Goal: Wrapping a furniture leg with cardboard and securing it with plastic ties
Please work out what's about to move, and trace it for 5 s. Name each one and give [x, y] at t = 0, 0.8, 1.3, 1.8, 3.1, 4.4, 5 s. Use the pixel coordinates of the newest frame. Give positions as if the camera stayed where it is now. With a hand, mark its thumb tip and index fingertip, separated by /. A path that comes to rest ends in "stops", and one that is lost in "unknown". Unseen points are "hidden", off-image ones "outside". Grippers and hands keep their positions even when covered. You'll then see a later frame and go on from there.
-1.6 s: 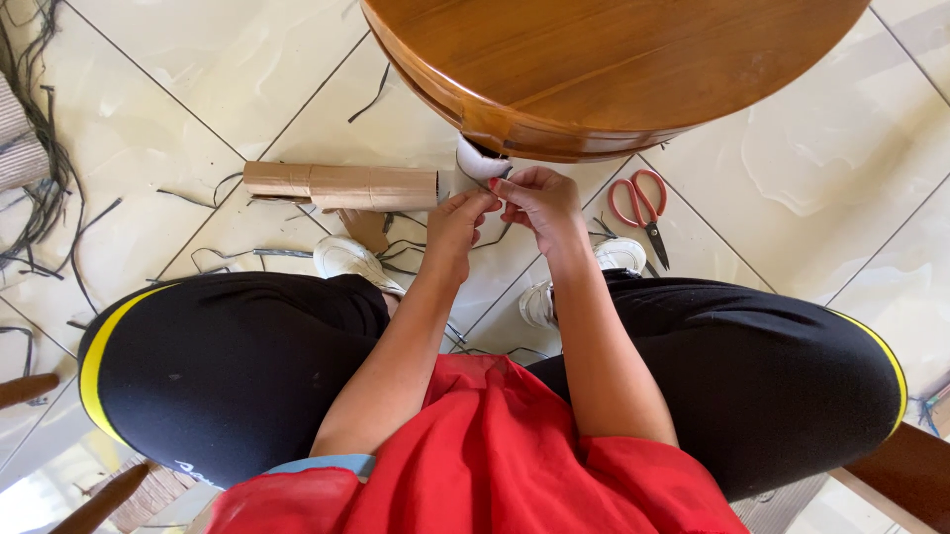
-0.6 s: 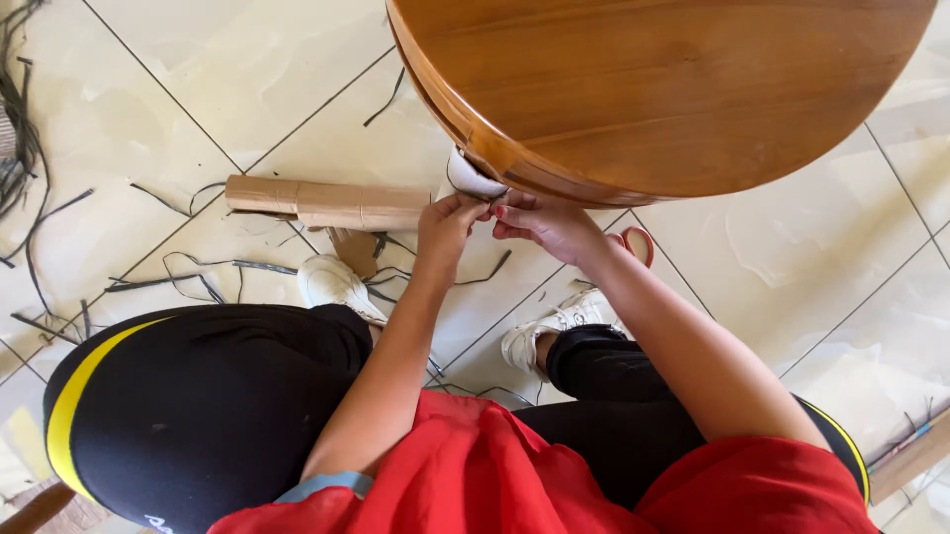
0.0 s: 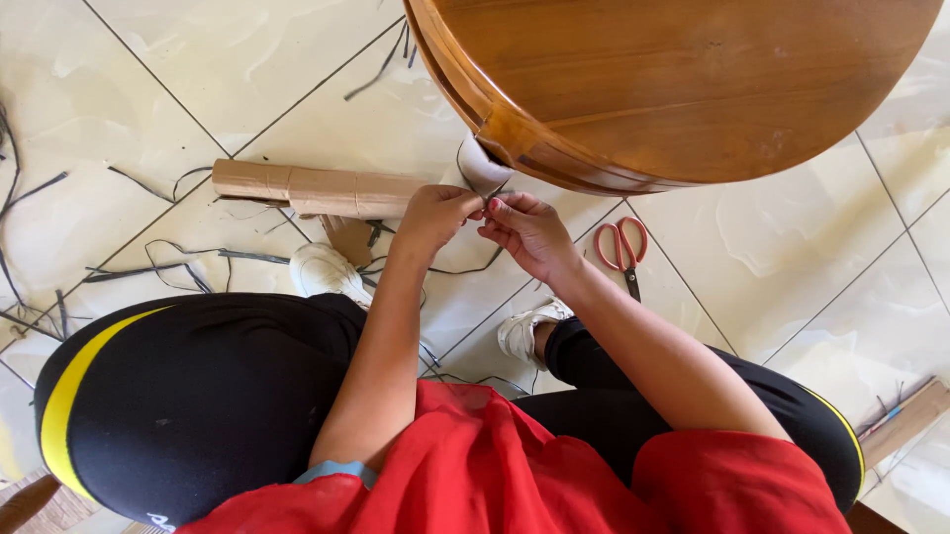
dark plastic tie: [487, 199] [490, 200] [491, 193] [511, 190] [510, 198] stops
left hand: [477, 201]/[480, 210] [475, 207]/[483, 228] [470, 185]/[473, 222] [520, 221]/[509, 224] [507, 198]/[508, 208] [491, 194]/[489, 191] [495, 196]/[492, 195]
right hand: [493, 201]/[495, 200] [500, 204]/[485, 219] [517, 200]/[522, 216] [520, 189]/[531, 222] [522, 212]/[525, 192] [518, 203]/[512, 196] [517, 208]/[517, 198]

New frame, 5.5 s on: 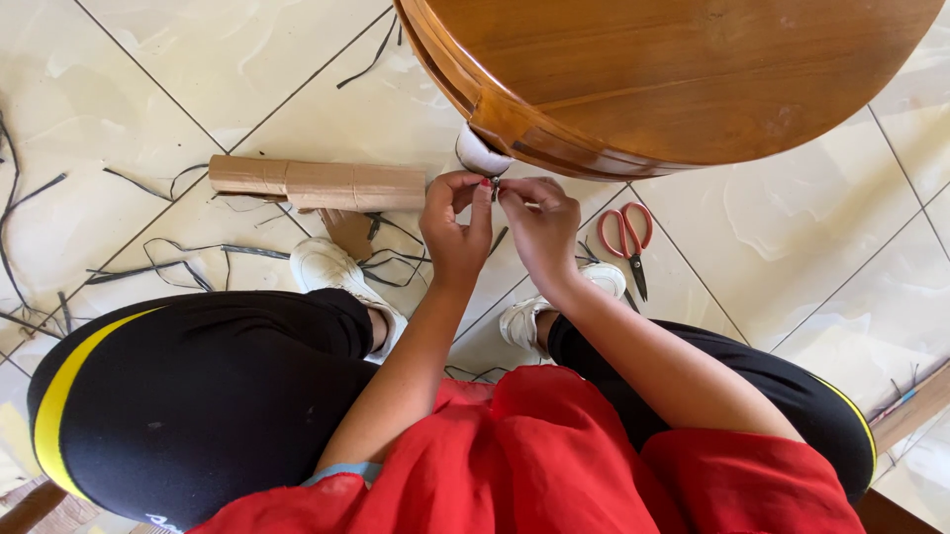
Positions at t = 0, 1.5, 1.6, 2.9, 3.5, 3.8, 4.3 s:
right hand: [506, 192]/[502, 184] [508, 185]/[500, 184] [507, 184]/[500, 185] [509, 190]/[499, 177] [510, 189]/[498, 182] [513, 174]/[505, 170] [532, 189]/[527, 187]

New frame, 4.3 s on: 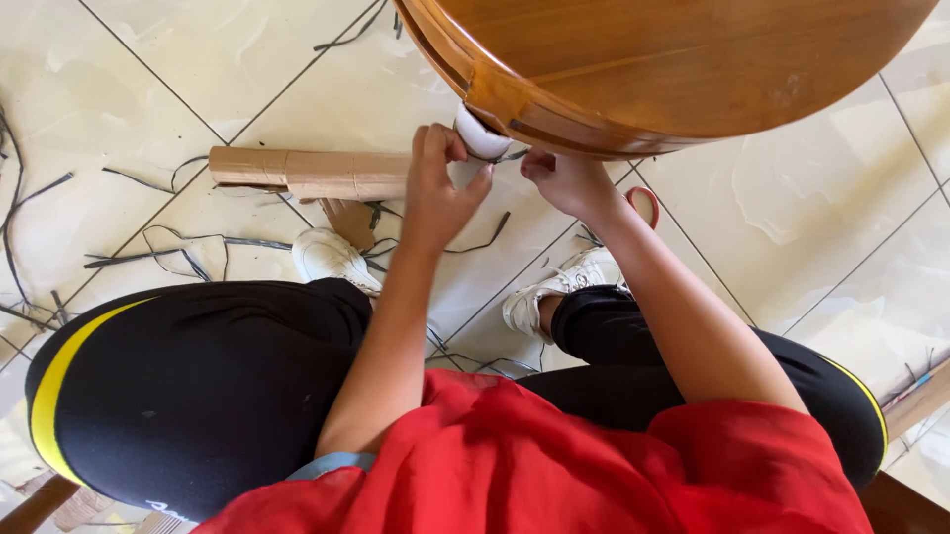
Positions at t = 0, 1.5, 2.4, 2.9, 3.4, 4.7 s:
dark plastic tie: [496, 159] [483, 174] stops
dark plastic tie: [481, 246] [536, 186] [443, 147] [441, 155] [484, 197] [472, 218]
left hand: [485, 171]/[459, 159] [454, 166]/[460, 159] [428, 140]/[421, 120] [391, 155]/[402, 148] [417, 174]/[428, 179] [469, 192]/[458, 192]
right hand: [530, 173]/[526, 171] [544, 172]/[539, 167] [513, 145]/[512, 142] [488, 165]/[486, 159] [483, 192]/[479, 183] [464, 213]/[468, 208]

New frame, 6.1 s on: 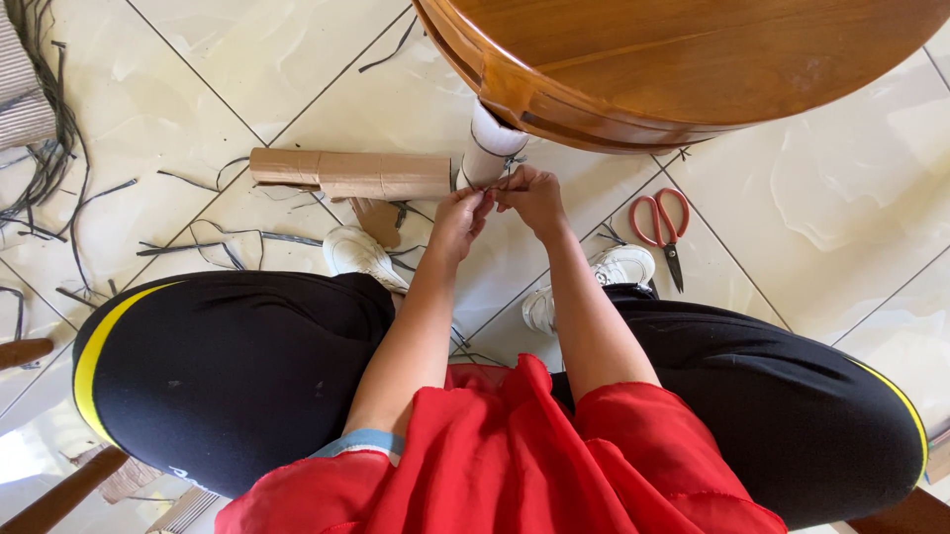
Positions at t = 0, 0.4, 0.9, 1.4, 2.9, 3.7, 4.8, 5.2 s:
left hand: [484, 192]/[480, 189] [486, 193]/[476, 187] [479, 192]/[477, 183] [485, 195]/[474, 182] [491, 199]/[475, 192] [491, 200]/[478, 194] [493, 204]/[482, 197] [496, 208]/[486, 203]

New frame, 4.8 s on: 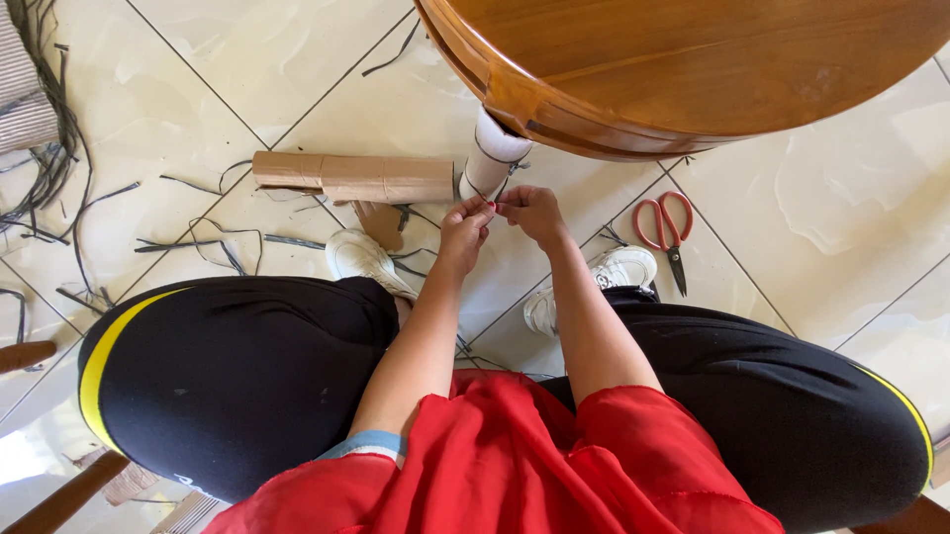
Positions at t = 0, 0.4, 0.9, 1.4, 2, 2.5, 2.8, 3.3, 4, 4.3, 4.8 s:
left hand: [496, 206]/[484, 199] [499, 210]/[489, 204] [500, 214]/[493, 209] [502, 214]/[496, 213] [510, 212]/[506, 209] [517, 208]/[514, 212] [527, 216]/[525, 218] [497, 203]/[499, 201] [502, 209]/[502, 204] [498, 208]/[491, 203] [492, 208]/[491, 207]

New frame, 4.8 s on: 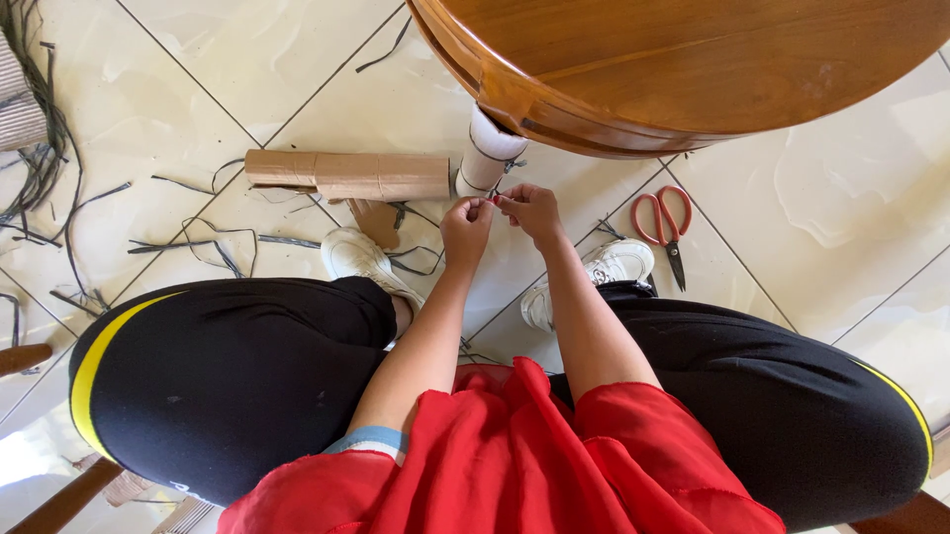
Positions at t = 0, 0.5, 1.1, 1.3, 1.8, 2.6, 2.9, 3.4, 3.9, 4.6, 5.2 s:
left hand: [488, 206]/[488, 205] [510, 211]/[510, 211] [500, 202]/[505, 198] [496, 204]/[509, 195] [498, 205]/[510, 198] [497, 204]/[506, 194] [500, 206]/[504, 194] [500, 205]/[499, 199] stops

